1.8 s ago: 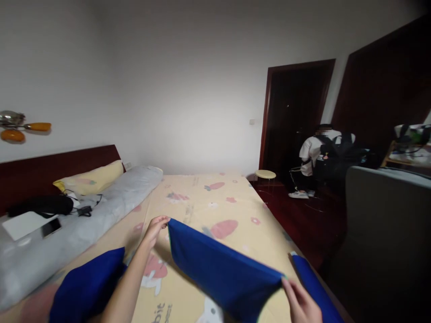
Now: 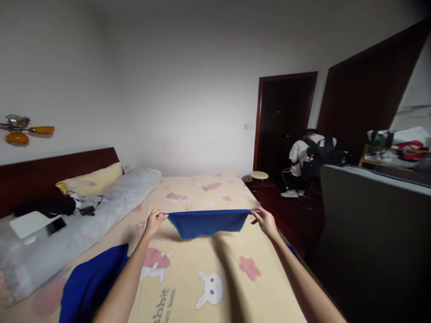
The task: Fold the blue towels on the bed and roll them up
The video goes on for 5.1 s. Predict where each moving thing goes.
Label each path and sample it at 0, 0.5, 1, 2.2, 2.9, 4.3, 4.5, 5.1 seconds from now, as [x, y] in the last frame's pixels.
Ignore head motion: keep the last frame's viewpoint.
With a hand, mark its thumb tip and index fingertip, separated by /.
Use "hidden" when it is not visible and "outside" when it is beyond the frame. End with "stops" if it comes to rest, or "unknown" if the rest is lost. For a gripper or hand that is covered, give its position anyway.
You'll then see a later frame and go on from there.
blue towel with green trim: [209, 223] [216, 282] [218, 295] stops
left hand: [168, 216]/[166, 217] [168, 321]/[170, 321] outside outside/[175, 317] outside/[195, 316] outside outside/[182, 320] [193, 310]/[191, 291]
right hand: [250, 212]/[251, 214] [271, 317]/[269, 320] outside unknown

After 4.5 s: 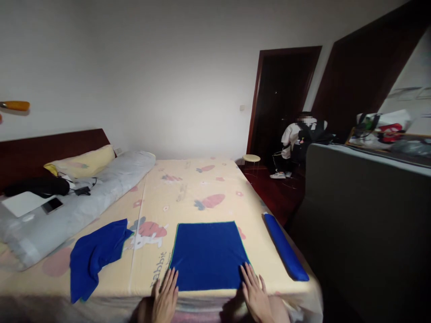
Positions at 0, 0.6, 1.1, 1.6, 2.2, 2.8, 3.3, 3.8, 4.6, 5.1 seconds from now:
blue towel with green trim: [209, 256] [209, 256] [209, 256] [209, 256] [209, 256] [209, 256] [209, 256] [210, 255] [209, 246] [210, 248]
left hand: [174, 288]/[179, 271] [189, 265]/[186, 251] [200, 261]/[201, 248] [182, 249]/[181, 238] [190, 235]/[189, 226] [201, 246]/[202, 233] [176, 293]/[182, 276] [161, 292]/[171, 284] [170, 265]/[172, 266] [166, 270]/[172, 261]
right hand: [243, 283]/[239, 266] [230, 261]/[232, 248] [209, 262]/[208, 247] [231, 248]/[233, 237] [225, 235]/[226, 226] [217, 248]/[216, 236] unknown

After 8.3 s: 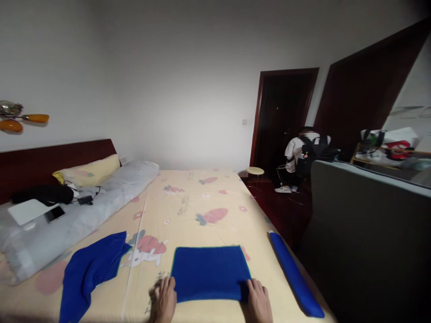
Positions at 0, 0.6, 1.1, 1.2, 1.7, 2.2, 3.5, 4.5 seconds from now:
blue towel with green trim: [210, 274] [211, 276] [211, 276] [210, 275] [210, 274] [209, 276] [210, 277] [208, 291]
left hand: [170, 294]/[175, 280] [176, 293]/[180, 288] [162, 312]/[172, 293] [162, 310]/[173, 292] [162, 304]/[174, 297] [163, 292]/[168, 286] [167, 298]/[177, 292] [188, 314]/[196, 290]
right hand: [249, 297]/[244, 285] [245, 296]/[240, 294] [254, 309]/[247, 293] [257, 307]/[248, 294] [254, 300]/[249, 297] [256, 288]/[251, 282] [252, 292]/[247, 290] [226, 308]/[220, 288]

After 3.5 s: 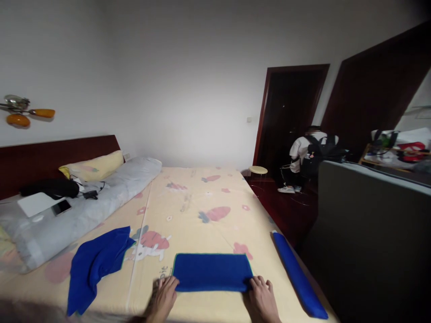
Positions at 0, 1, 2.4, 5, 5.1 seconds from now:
blue towel with green trim: [212, 273] [210, 287] [210, 284] [215, 274] [227, 267]
left hand: [170, 292]/[180, 286] [190, 307]/[198, 285] [203, 295]/[210, 273] unknown
right hand: [254, 289]/[249, 287] [228, 304]/[222, 285] [213, 294]/[206, 274] [210, 246]/[213, 236] [226, 234]/[226, 224]

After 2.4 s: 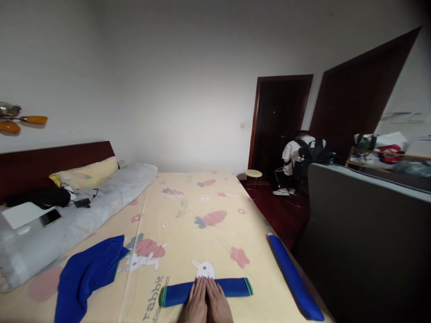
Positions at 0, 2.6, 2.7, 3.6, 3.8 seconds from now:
blue towel with green trim: [207, 291] [210, 276] [221, 268] [266, 238] [274, 262]
right hand: [211, 302]/[203, 281] [205, 250]/[208, 239] [220, 237]/[221, 227] [287, 260]/[277, 254] [306, 318]/[291, 301]

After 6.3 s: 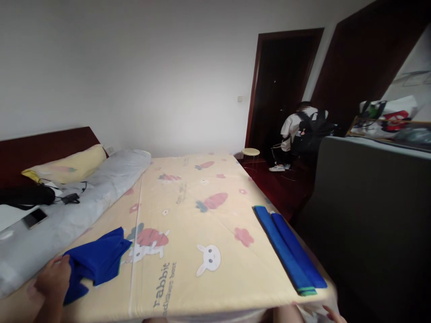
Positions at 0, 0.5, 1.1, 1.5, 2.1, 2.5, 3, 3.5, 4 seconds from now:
plain blue towel: [98, 256] [110, 245] [217, 278] [218, 280] [215, 282] [215, 282] [222, 286] [215, 295] [216, 288]

